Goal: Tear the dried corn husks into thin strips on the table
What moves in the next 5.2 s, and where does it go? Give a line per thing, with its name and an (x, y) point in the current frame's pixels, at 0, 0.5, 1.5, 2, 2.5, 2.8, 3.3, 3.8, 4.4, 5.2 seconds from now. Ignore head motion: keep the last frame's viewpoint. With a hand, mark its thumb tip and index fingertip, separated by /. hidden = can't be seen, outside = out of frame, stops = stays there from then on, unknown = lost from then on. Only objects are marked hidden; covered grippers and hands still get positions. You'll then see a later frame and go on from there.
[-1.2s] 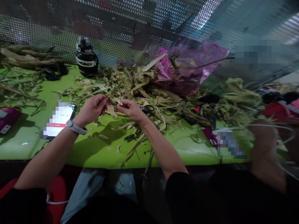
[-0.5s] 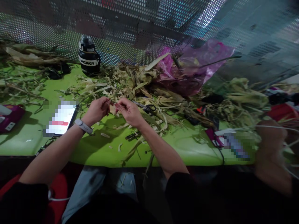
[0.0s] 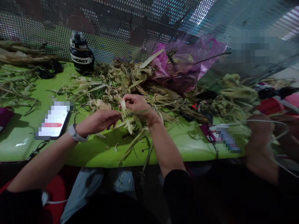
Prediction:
small pale corn husk strip: (123, 105) (110, 100) (108, 104) (109, 106) (108, 105) (107, 105) (112, 103) (117, 98) (118, 101) (125, 102)
left hand: (117, 118)/(117, 122) (109, 101)/(105, 108) (106, 100)/(104, 105) (106, 100)/(106, 103) (106, 101)/(107, 101) (106, 102)/(107, 105) (109, 109)/(112, 105) (116, 113)/(114, 112) (114, 118)/(115, 117) (116, 118)/(116, 118)
right hand: (118, 105)/(122, 108) (113, 103)/(115, 107) (110, 107)/(116, 112) (111, 106)/(117, 113) (110, 108)/(113, 107) (104, 106)/(109, 110) (112, 99)/(116, 105) (116, 94)/(122, 104) (115, 99)/(121, 108) (123, 98)/(127, 107)

